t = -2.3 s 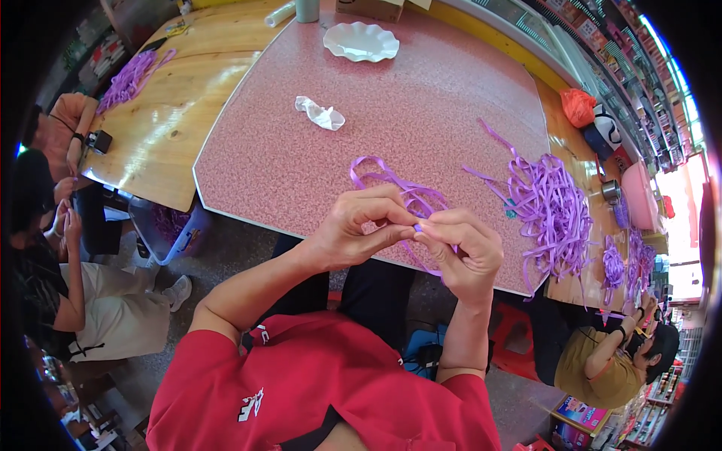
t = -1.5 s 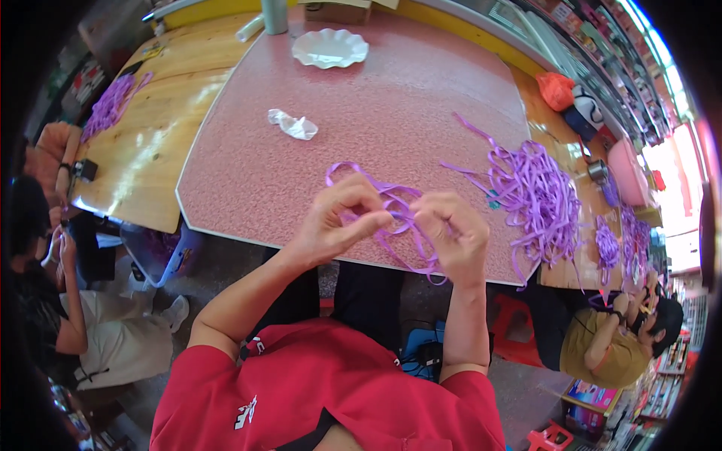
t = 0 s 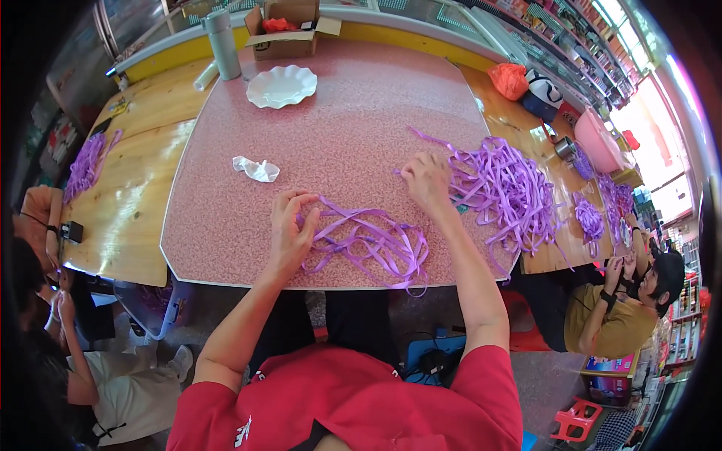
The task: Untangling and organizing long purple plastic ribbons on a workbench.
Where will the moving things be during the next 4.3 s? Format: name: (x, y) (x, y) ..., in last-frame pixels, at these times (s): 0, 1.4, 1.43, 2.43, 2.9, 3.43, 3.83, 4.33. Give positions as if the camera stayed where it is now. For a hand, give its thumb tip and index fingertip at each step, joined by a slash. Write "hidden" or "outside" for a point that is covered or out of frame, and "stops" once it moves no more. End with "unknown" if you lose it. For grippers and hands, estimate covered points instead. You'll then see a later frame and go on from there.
purple ribbon: (406, 173) (395, 157) (394, 155) (363, 174) (344, 182) (345, 191) (335, 204) (326, 214)
left hand: (314, 212)/(312, 200) (333, 135)/(333, 117) (338, 141)/(339, 124) (348, 178)/(348, 169) (324, 188)/(323, 189) (343, 203)/(340, 196) (337, 221)/(332, 213) (316, 198)/(324, 201)
right hand: (405, 173)/(409, 167) (387, 162)/(390, 159) (386, 160)/(389, 156) (361, 175)/(362, 170) (360, 184)/(361, 179) (352, 195)/(351, 200) (344, 201)/(346, 210) (340, 212)/(338, 204)

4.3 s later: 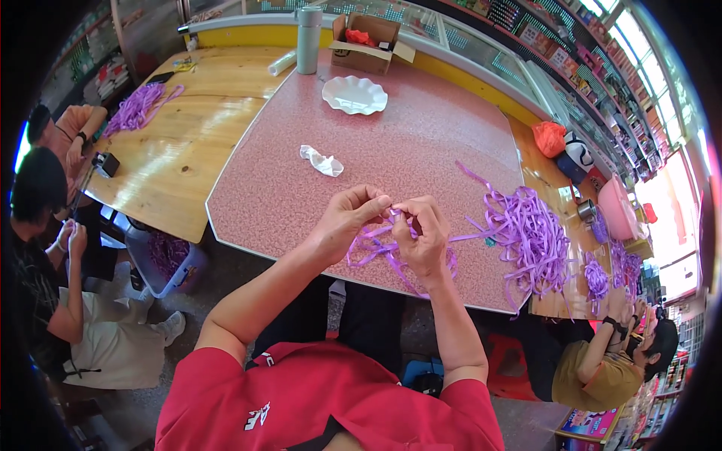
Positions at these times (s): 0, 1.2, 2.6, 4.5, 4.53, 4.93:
left hand: (382, 198)/(386, 203) (390, 208)/(392, 211) stops

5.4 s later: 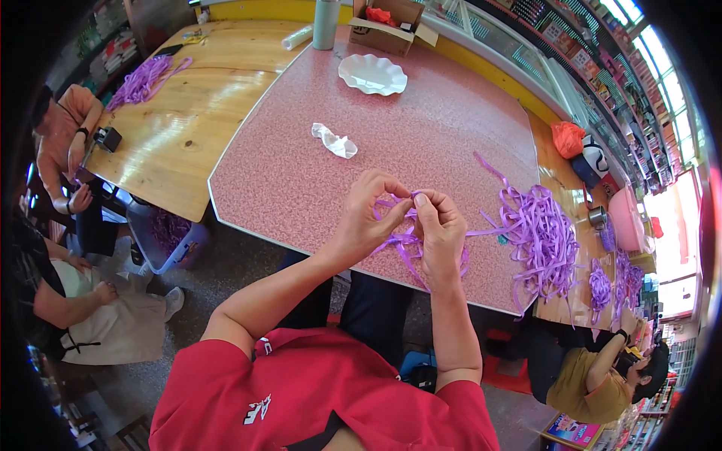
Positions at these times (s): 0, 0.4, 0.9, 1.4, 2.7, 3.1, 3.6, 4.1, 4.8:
left hand: (411, 207)/(403, 196) (406, 205)/(403, 200) (405, 205)/(402, 198) (404, 208)/(400, 200) (397, 196)/(402, 195) (400, 195)/(403, 194) (402, 194)/(406, 195) (406, 197)/(408, 205) (404, 212)/(416, 195)
right hand: (421, 197)/(416, 195) (420, 197)/(415, 195) (422, 196)/(417, 196) (418, 199)/(413, 198) (419, 204)/(415, 194) (414, 210)/(413, 197) (424, 216)/(422, 205) (426, 204)/(430, 186) (416, 206)/(417, 204)

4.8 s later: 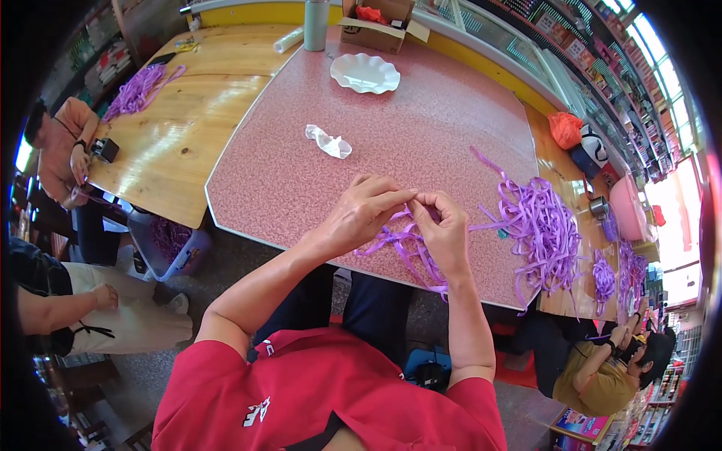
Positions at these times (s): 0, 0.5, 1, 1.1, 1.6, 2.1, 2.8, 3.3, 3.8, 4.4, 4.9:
purple ribbon: (412, 201) (409, 207) (408, 202) (404, 200) (400, 204) (399, 204) (396, 199) (401, 194) (397, 203) (401, 200) (403, 199)
left hand: (399, 210)/(410, 192) (394, 208)/(393, 209) (398, 211)/(400, 207) (397, 212)/(400, 208) (395, 212)/(394, 207) (389, 209)/(389, 205) (384, 209)/(387, 201) (395, 211)/(391, 201) (392, 189)/(392, 189) (396, 205)/(394, 199) (396, 200)/(400, 200)
right hand: (411, 203)/(412, 201) (425, 204)/(424, 199) (413, 205)/(407, 206) (411, 202)/(405, 207) (402, 193)/(399, 202) (407, 194)/(398, 202) (399, 200)/(396, 206) (407, 195)/(401, 196) (405, 208)/(404, 199) (407, 206)/(410, 199) (411, 201)/(412, 197)

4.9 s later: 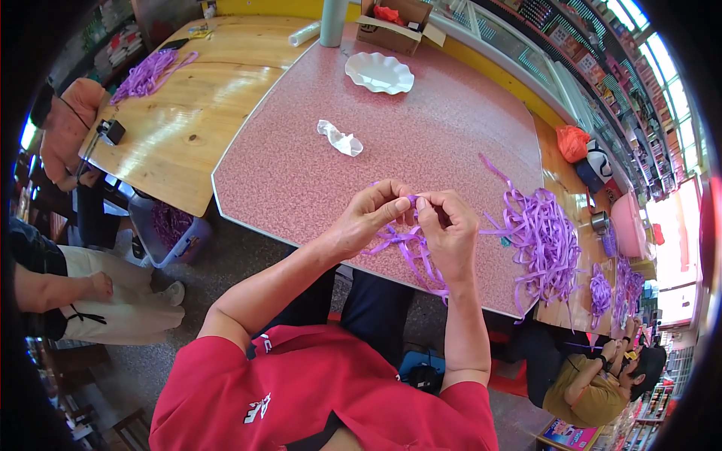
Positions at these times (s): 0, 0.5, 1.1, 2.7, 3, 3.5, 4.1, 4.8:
purple ribbon: (413, 201) (412, 198) (412, 194) (411, 201) (410, 205) (411, 210) (412, 213) (396, 239)
left hand: (406, 201)/(410, 202) (405, 195)/(404, 184) (402, 202)/(405, 193) (402, 207)/(399, 197) (400, 206)/(396, 201) (404, 213)/(401, 208) (404, 218)/(402, 212) (382, 237)/(381, 230)
right hand: (421, 203)/(421, 199) (423, 195)/(418, 199) (420, 194)/(416, 197) (416, 202)/(414, 202) (416, 210)/(415, 203) (417, 218)/(418, 209) (419, 220)/(417, 212) (412, 238)/(411, 235)

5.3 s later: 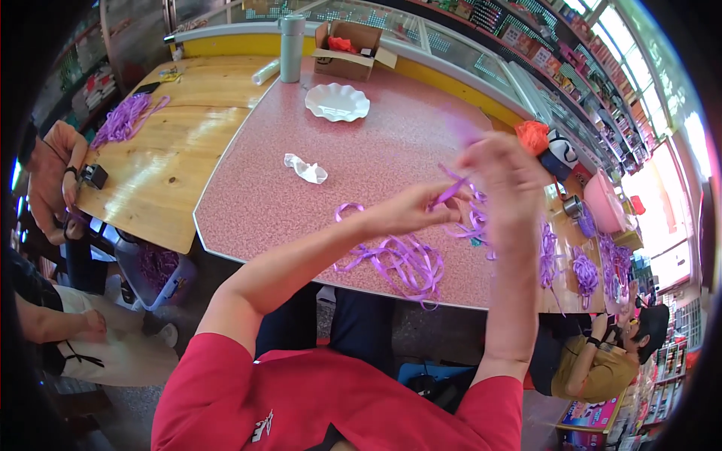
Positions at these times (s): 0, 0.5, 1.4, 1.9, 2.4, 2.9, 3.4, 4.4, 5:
purple ribbon: (453, 188) (384, 207) (346, 209) (356, 235) (361, 220) (377, 223) (373, 218) (378, 222) (378, 225)
left hand: (454, 225)/(459, 196) (329, 199)/(332, 201) (335, 233)/(334, 224) (341, 234)/(339, 237) (353, 215)/(351, 225) (366, 227)/(366, 218) (361, 215)/(370, 217) (360, 233)/(369, 227) (358, 242)/(365, 234)
right hand: (486, 157)/(475, 152) (552, 224)/(547, 221) (368, 223)/(366, 213) (349, 241)/(347, 228) (372, 229)/(371, 222) (381, 227)/(381, 221) (388, 224)/(388, 219) (385, 219)/(381, 218) (378, 227)/(374, 230)

